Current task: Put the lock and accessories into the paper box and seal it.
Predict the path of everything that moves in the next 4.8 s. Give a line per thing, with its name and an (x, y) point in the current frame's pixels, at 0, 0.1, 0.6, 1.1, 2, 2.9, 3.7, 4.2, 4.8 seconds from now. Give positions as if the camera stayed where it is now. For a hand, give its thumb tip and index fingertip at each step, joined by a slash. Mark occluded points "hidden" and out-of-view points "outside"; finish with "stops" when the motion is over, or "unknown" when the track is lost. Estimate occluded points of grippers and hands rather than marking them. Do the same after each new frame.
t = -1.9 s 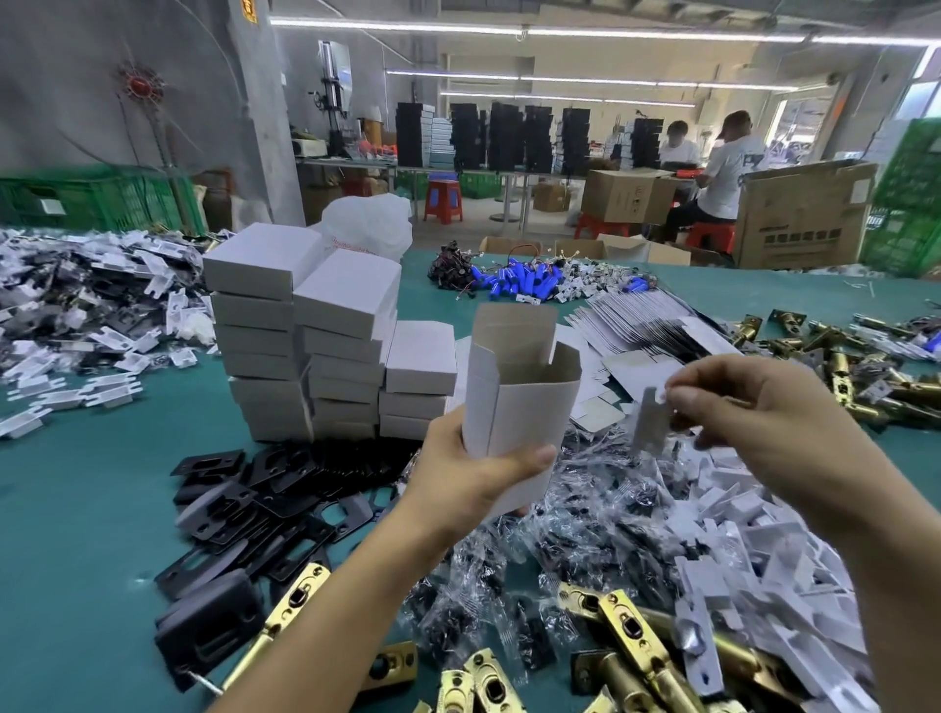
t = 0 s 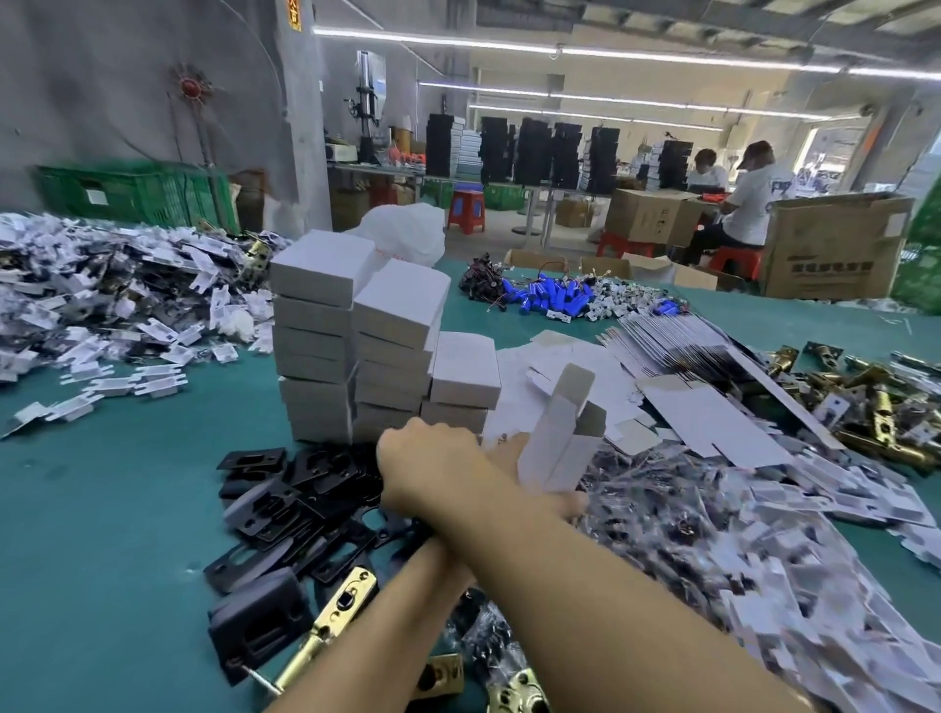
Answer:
white paper box: hidden hidden (571, 448) (535, 453) (571, 453) (565, 446) (531, 427) (579, 483) (565, 464)
black strike plate: hidden hidden hidden (616, 383) (634, 406) (585, 417) hidden hidden hidden
small clear bag of screws: hidden hidden hidden hidden hidden hidden (596, 533) (597, 442) hidden
right hand: (404, 481)/(403, 472) (390, 491)/(387, 478) (397, 499)/(397, 491) (608, 374)/(617, 377) (648, 409)/(625, 389) (595, 396)/(561, 393) (608, 531)/(589, 517) (611, 454)/(603, 431) (644, 469)/(635, 413)

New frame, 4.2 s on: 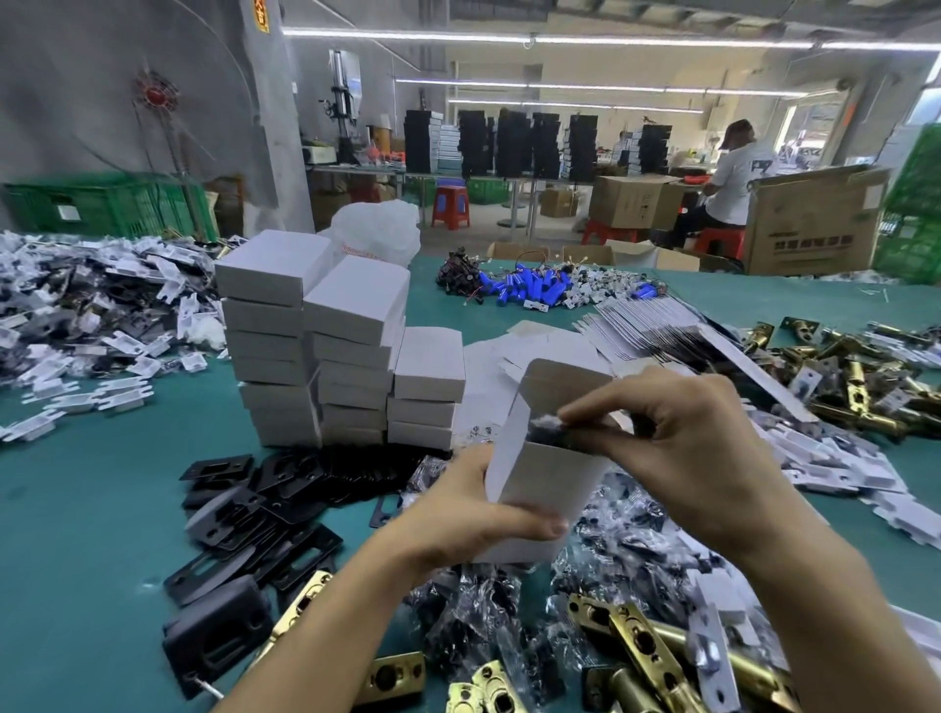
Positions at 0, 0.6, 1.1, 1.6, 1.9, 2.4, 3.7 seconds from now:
white paper box: (541, 470) (528, 453) (551, 487) (549, 500) (549, 501) (544, 508) (441, 342)
left hand: (560, 531)/(561, 480) (558, 492)/(542, 442) (552, 468)/(521, 395) (549, 464)/(543, 434) (551, 452)/(533, 406) (540, 450)/(538, 443) (455, 339)/(454, 373)
right hand: (564, 439)/(552, 417) (593, 452)/(585, 396) (573, 472)/(558, 464) (597, 427)/(572, 428) (580, 446)/(574, 427) (579, 477)/(562, 449) (607, 415)/(599, 387)

